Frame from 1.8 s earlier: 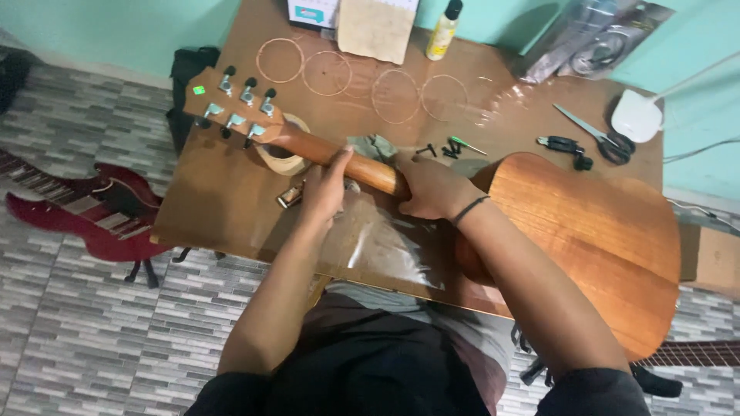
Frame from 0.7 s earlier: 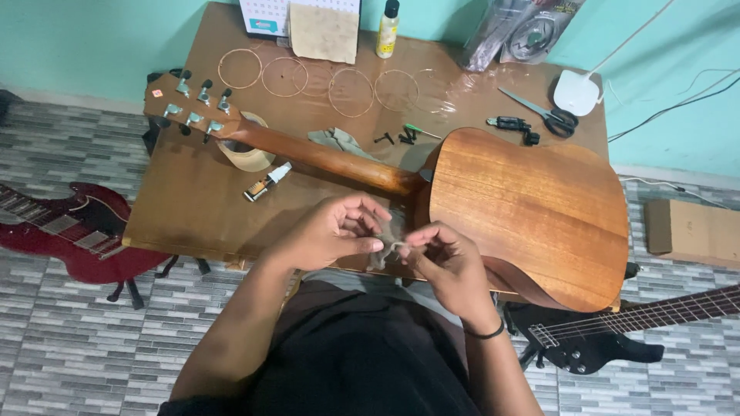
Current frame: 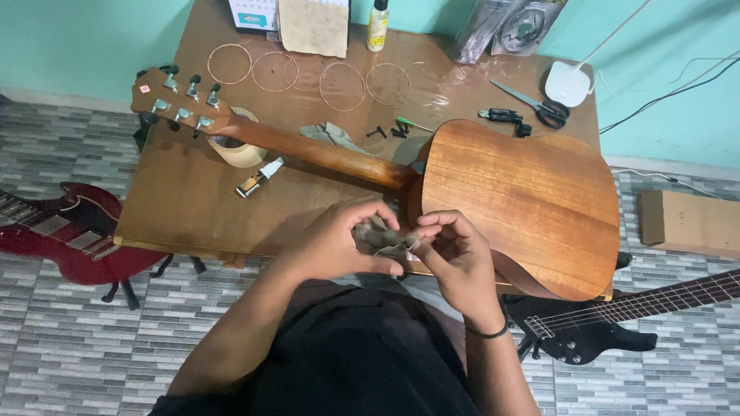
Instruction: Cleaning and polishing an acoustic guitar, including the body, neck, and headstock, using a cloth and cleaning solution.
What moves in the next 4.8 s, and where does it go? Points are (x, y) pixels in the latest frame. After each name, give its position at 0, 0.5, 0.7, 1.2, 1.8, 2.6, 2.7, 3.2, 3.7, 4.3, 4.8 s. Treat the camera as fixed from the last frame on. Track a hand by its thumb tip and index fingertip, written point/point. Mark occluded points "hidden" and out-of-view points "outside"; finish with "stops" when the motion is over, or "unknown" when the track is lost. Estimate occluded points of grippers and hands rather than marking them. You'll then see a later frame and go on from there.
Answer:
wooden acoustic guitar: (486, 199) (486, 199) (486, 199) (500, 165) (528, 185) (528, 195) (524, 195) (521, 200) (515, 201) stops
small grey polishing cloth: (385, 240) (400, 242) (400, 203) (407, 153) (402, 152) (383, 170) (385, 167) (389, 170) (395, 165) (396, 165) (362, 163)
left hand: (401, 273)/(397, 233) (395, 241)/(397, 230) (406, 182)/(408, 166) (410, 198)/(425, 155) (402, 205)/(422, 155) (384, 225)/(406, 182) (392, 226)/(409, 179) (405, 240)/(406, 194) (403, 247)/(404, 191) (418, 244)/(412, 187) (398, 221)/(380, 165)
right hand: (410, 247)/(421, 222) (427, 245)/(433, 205) (437, 189)/(439, 155) (450, 166)/(457, 151) (458, 168)/(462, 148) (449, 172)/(454, 152) (448, 172)/(453, 153) (444, 175)/(447, 158) (440, 177)/(440, 163) (443, 179)/(441, 162) (445, 182)/(443, 164)

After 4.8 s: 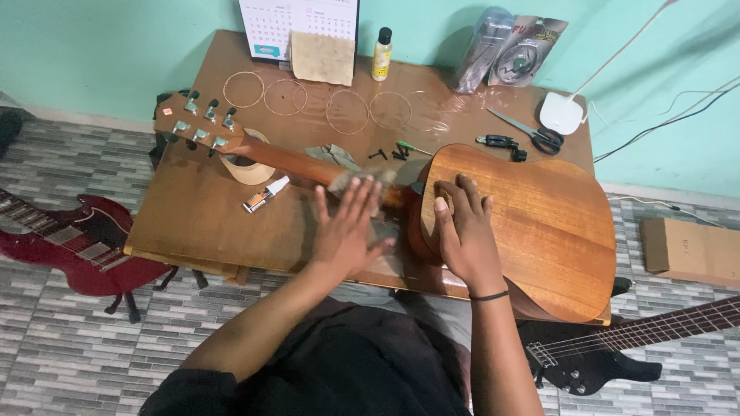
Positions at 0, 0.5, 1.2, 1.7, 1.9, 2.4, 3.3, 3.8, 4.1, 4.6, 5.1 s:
wooden acoustic guitar: (499, 222) (499, 223) (468, 219) (457, 206) (443, 207) (413, 199) (390, 193) (386, 190) (388, 192) (388, 191) (380, 188)
small grey polishing cloth: (361, 181) (369, 179) (314, 173) (370, 181) (310, 153) (274, 157) (239, 148) (226, 140) (232, 141) (221, 133) (224, 141)
left hand: (393, 238)/(378, 183) (382, 239)/(380, 187) (252, 176)/(239, 156) (167, 127)/(172, 113) (177, 141)/(164, 122) (132, 125)/(156, 97) (133, 126)/(157, 95) (140, 129)/(163, 99) (142, 128)/(163, 96) (146, 131)/(161, 99) (135, 131)/(159, 98)
right hand: (437, 199)/(436, 183) (438, 200)/(435, 186) (317, 182)/(313, 168) (308, 194)/(347, 161) (253, 183)/(289, 145) (286, 171)/(289, 145) (216, 177)/(250, 137) (186, 166)/(233, 124) (206, 174)/(242, 130) (189, 159)/(234, 119) (199, 175)/(215, 129)

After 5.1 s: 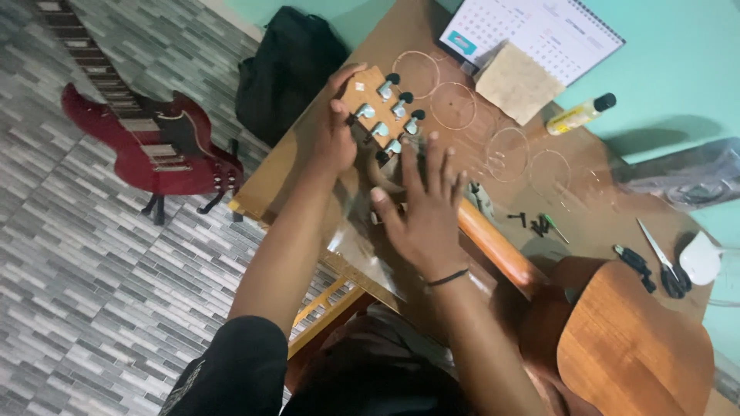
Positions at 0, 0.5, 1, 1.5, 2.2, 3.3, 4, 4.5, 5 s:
wooden acoustic guitar: (599, 335) (594, 329) (595, 327) (594, 320) (592, 325) (589, 334) (582, 334) (589, 336) (593, 334)
small grey polishing cloth: (416, 162) (373, 90) (363, 94) (366, 104) (372, 99) (393, 111) (381, 124) (394, 144) (398, 147)
left hand: (333, 108)/(363, 71) (333, 108)/(362, 70) (325, 102)/(363, 60) (328, 87)/(386, 91) (334, 98)/(369, 74) (336, 91)/(367, 67) (334, 91)/(360, 81) (333, 102)/(358, 79) (333, 100)/(354, 79)
right hand: (376, 190)/(405, 138) (363, 123)/(356, 83) (381, 96)/(353, 116) (386, 95)/(360, 110) (381, 124)/(361, 102) (371, 121)/(372, 112) (352, 153)/(380, 119) (372, 167)/(375, 148) (369, 157)/(397, 127)

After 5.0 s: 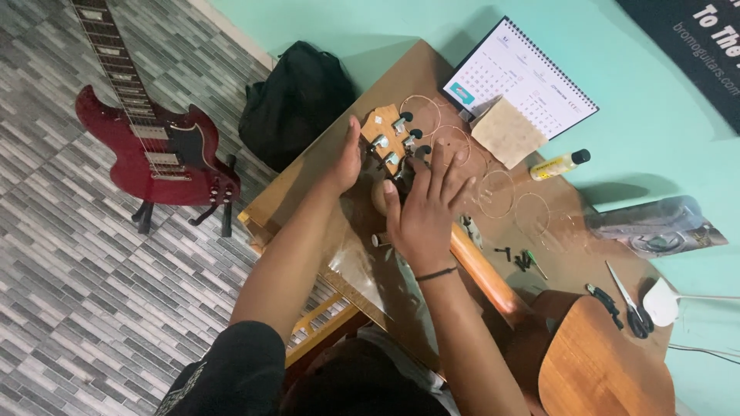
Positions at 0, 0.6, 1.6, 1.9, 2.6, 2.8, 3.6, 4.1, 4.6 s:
small grey polishing cloth: (412, 177) (424, 192) (424, 190) (433, 176) (431, 188) (448, 214) (437, 203) (524, 300) (516, 294)
left hand: (352, 129)/(370, 114) (350, 130)/(378, 114) (351, 136)/(369, 117) (352, 124)/(358, 121) (343, 127)/(374, 109) (345, 122)/(380, 109) (339, 124)/(386, 110) (339, 116)/(384, 106) (323, 106)/(353, 92)
right hand: (385, 182)/(410, 159) (390, 215)/(424, 181) (355, 223)/(404, 185) (375, 193)/(425, 166) (365, 233)/(411, 189) (383, 244)/(432, 206) (372, 235)/(425, 196) (442, 308)/(503, 289) (486, 317)/(502, 291)

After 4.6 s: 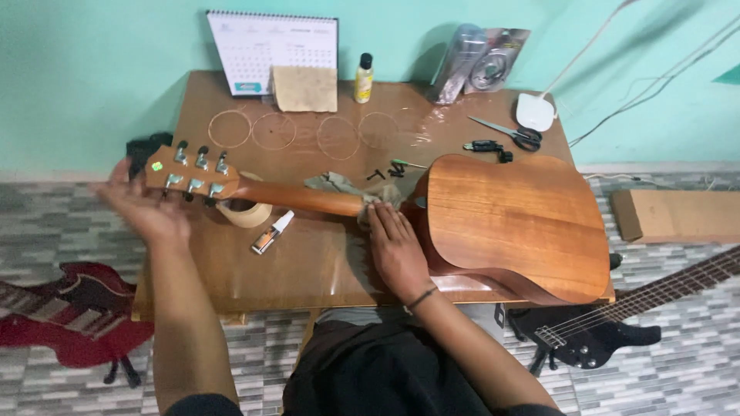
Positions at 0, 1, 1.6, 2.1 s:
small grey polishing cloth: (382, 202) (455, 311) (531, 310) (559, 325)
left hand: (95, 193)/(128, 161) (457, 299)/(446, 296) (376, 241)/(364, 238) (320, 187)/(325, 181)
right hand: (376, 236)/(369, 208) (449, 326)/(459, 276) (558, 310)/(554, 294) (598, 290)/(575, 277)

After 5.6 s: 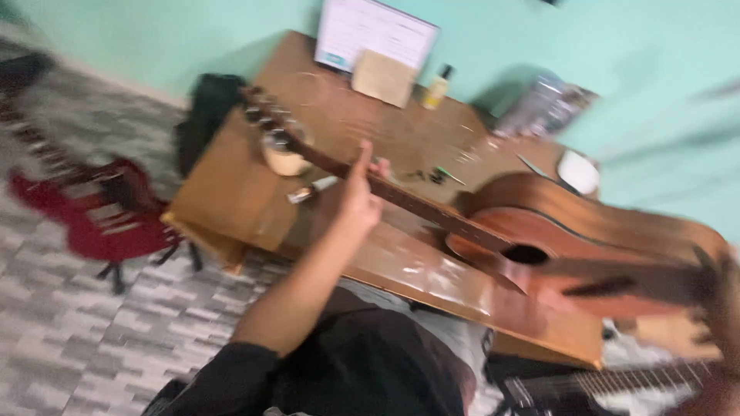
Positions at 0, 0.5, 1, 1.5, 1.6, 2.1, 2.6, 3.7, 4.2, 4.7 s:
wooden acoustic guitar: (555, 248) (564, 248) (556, 257) (544, 255) (544, 255) (544, 255) (544, 255) (541, 248) (537, 247) (531, 248)
small grey polishing cloth: hidden (671, 326) (666, 341) (405, 285) (387, 250) stops
small spray bottle with white top and orange label: (311, 190) (311, 190) (311, 190) (316, 192) (312, 192) (457, 275) (563, 322) (574, 293) (623, 319) (702, 362)
left hand: (367, 148)/(372, 165) (374, 156)/(370, 166) (368, 161)/(370, 170) (327, 202)/(315, 186) (324, 200)/(312, 188) (452, 287)/(442, 269) (500, 265)/(480, 256) (453, 192)/(437, 191) (466, 197)/(440, 178) (450, 198)/(427, 191)
right hand: (720, 250)/(700, 276) outside/(689, 284) (739, 323)/(718, 295) (435, 276)/(435, 283) (407, 269)/(409, 264) (479, 292)/(476, 258) (575, 321)/(554, 313) (602, 280)/(558, 300) (664, 311)/(609, 322) outside/(686, 359)

